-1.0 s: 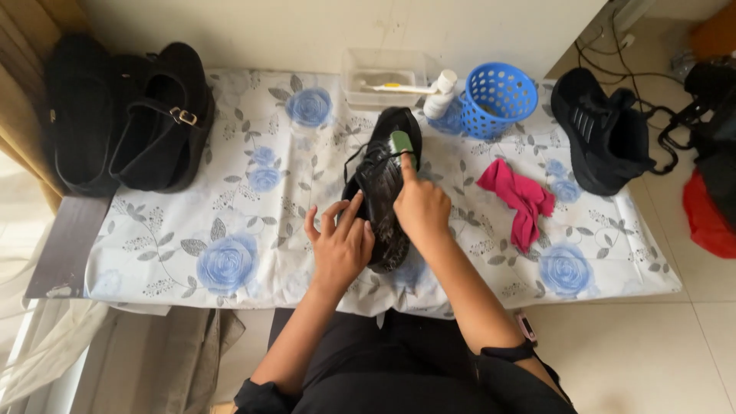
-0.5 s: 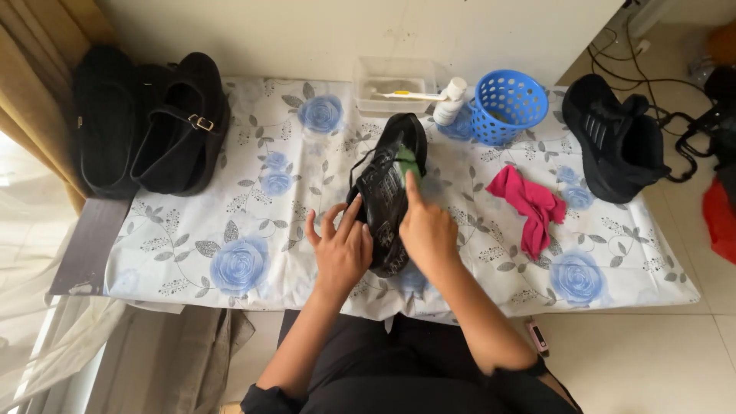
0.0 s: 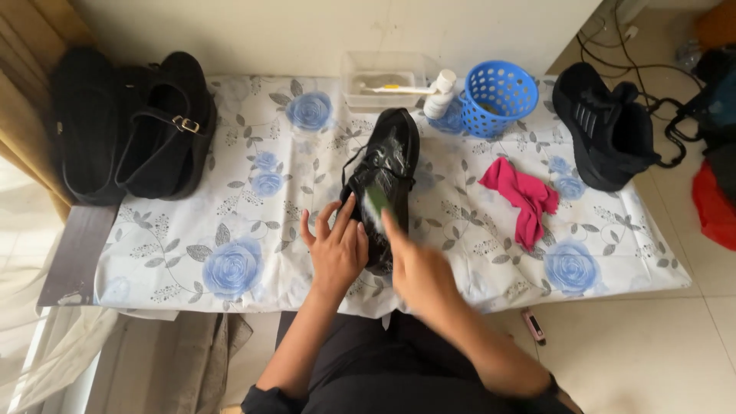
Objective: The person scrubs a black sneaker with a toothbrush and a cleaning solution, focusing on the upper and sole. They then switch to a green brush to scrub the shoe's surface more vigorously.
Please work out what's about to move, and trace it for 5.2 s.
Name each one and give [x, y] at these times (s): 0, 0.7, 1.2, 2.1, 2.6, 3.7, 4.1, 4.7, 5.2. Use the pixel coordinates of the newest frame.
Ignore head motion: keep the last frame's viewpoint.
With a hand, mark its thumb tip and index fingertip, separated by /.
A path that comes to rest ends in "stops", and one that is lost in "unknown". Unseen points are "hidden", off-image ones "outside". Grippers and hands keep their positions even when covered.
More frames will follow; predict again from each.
black lace-up sneaker: [383, 184] [397, 182] [405, 182] [382, 184] [379, 186] [388, 185] [388, 184] [374, 187] [384, 186]
green scrub brush: [377, 204] [369, 179] [387, 193] [410, 195] [396, 179] [449, 183] [450, 174] [376, 218] [382, 220]
left hand: [358, 224]/[356, 235] [367, 227]/[362, 239] [377, 228]/[371, 240] [359, 208]/[347, 217] [372, 206]/[370, 198] [375, 207]/[372, 200] [375, 206]/[370, 197] [349, 188]/[338, 190] [359, 193]/[349, 187]
right hand: [395, 250]/[384, 209] [384, 216]/[367, 180] [408, 228]/[388, 201] [421, 236]/[415, 203] [397, 221]/[398, 187] [443, 222]/[446, 188] [443, 214]/[447, 176] [392, 258]/[376, 225] [396, 260]/[378, 225]

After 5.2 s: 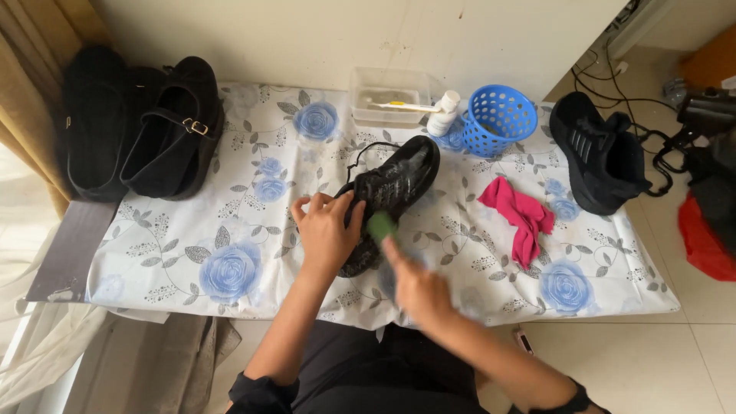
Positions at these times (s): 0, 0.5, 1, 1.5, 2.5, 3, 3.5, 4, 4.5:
black lace-up sneaker: [385, 195] [383, 197] [379, 193] [380, 193] [366, 184] [360, 201] [370, 214] [369, 221] [378, 224]
green scrub brush: [382, 229] [439, 165] [432, 142] [419, 174] [384, 88] [386, 100] [412, 183] [397, 199] [360, 244]
left hand: [360, 201]/[351, 195] [369, 203]/[362, 196] [360, 197]/[356, 192] [358, 197]/[356, 193] [346, 213]/[319, 185] [369, 248]/[347, 226] [359, 251]/[355, 235] [344, 262]/[324, 222] [357, 276]/[313, 234]
right hand: [394, 269]/[378, 234] [434, 203]/[437, 169] [428, 177]/[430, 147] [425, 221]/[419, 185] [395, 94]/[398, 101] [397, 119]/[395, 105] [423, 208]/[423, 184] [415, 231]/[396, 206] [382, 278]/[364, 250]

